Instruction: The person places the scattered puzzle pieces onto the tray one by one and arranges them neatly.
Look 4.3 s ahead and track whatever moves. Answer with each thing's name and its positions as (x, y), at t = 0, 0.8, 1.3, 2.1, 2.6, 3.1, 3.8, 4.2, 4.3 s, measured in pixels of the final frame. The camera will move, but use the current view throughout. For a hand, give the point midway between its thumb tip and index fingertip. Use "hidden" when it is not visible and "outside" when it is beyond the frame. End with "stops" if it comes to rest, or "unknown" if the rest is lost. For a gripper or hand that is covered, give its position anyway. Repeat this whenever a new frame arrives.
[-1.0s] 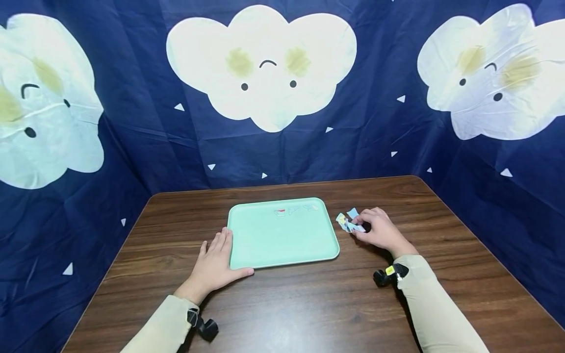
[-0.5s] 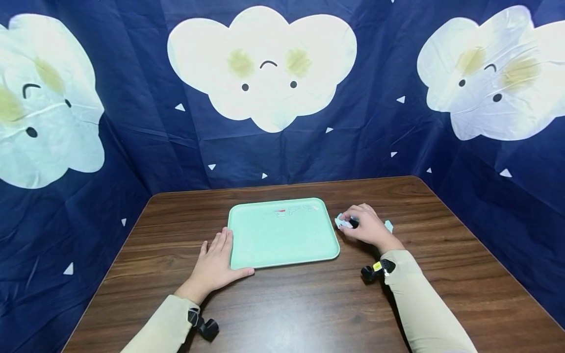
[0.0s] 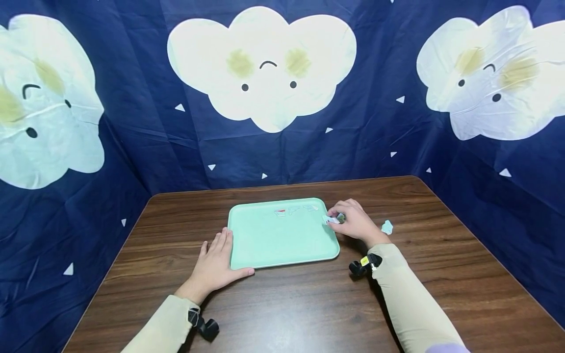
blue puzzle piece with pink and dark print: (332, 220) (313, 218) (301, 215) (287, 214) (278, 214) (273, 214) (268, 213) stops
right hand: (321, 221) (302, 220) (291, 217) (275, 215) (266, 216) (261, 215) (257, 214) stops

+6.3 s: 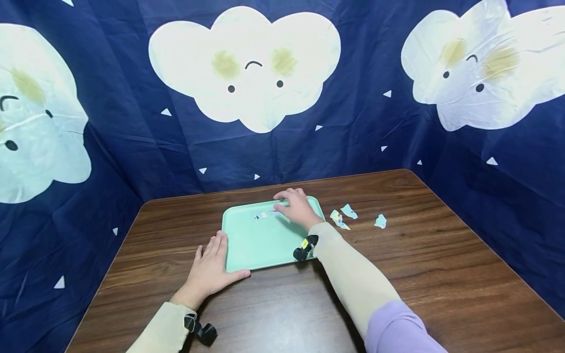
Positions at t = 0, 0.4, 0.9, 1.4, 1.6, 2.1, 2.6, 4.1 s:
right hand: (266, 203) (288, 194) (316, 191) (341, 199) (350, 202) (365, 210) (374, 219) (367, 222)

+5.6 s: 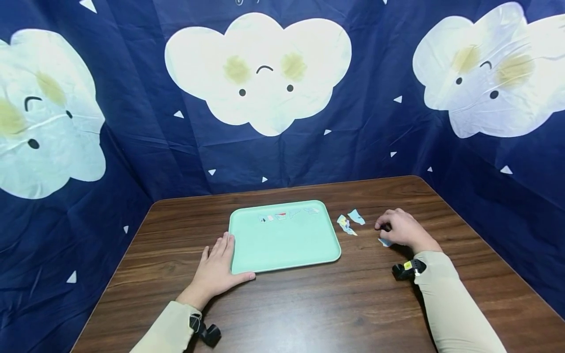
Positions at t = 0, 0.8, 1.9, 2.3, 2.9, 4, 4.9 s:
small plain light blue puzzle piece: (386, 241) (387, 239) (380, 231) (371, 226) (346, 220) (317, 216) (295, 215)
right hand: (372, 231) (378, 241) (375, 233) (366, 229) (342, 221) (310, 219) (290, 216)

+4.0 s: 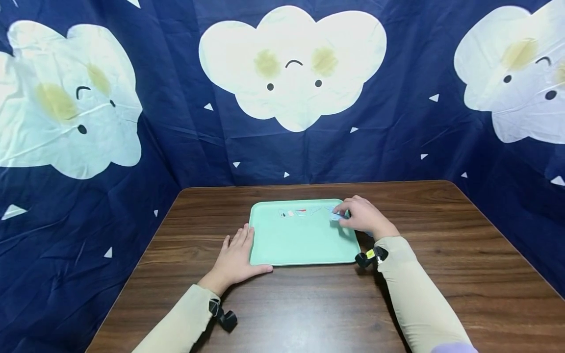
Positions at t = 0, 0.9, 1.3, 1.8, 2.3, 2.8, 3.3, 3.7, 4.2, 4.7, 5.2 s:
small plain light blue puzzle piece: (337, 216) (315, 213) (306, 212) (295, 211) (286, 212) (278, 212) (271, 213) (268, 214) stops
right hand: (330, 218) (309, 214) (299, 212) (290, 211) (279, 212) (270, 212) (263, 212) (261, 213) stops

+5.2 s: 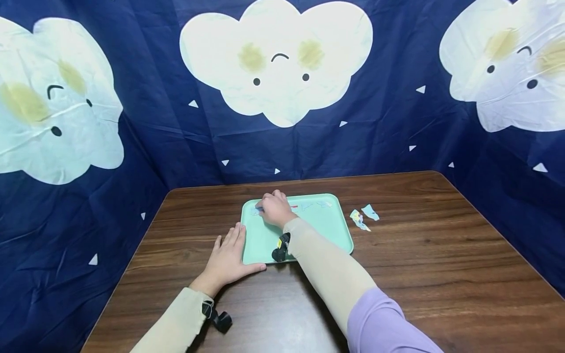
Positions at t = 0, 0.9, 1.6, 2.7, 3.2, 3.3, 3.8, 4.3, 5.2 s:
right hand: (249, 211) (257, 203) (283, 198) (328, 195) (349, 199) (353, 199) (363, 206) (365, 213) (363, 213)

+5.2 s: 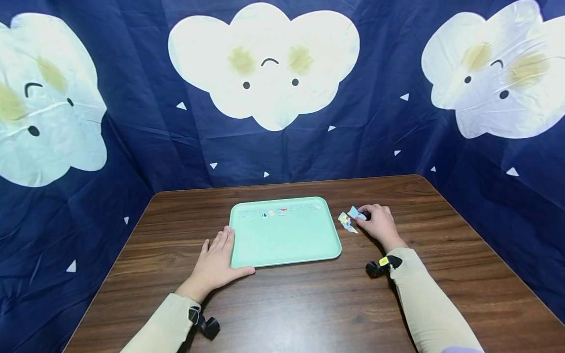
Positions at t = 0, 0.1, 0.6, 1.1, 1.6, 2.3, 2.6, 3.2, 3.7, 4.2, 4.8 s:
angular light blue puzzle piece: (356, 213) (356, 213) (355, 213) (353, 213) (344, 213) (328, 213) (323, 214) (315, 216) stops
right hand: (351, 215) (351, 215) (351, 216) (350, 215) (339, 214) (323, 214) (318, 215) (310, 216) (307, 218) stops

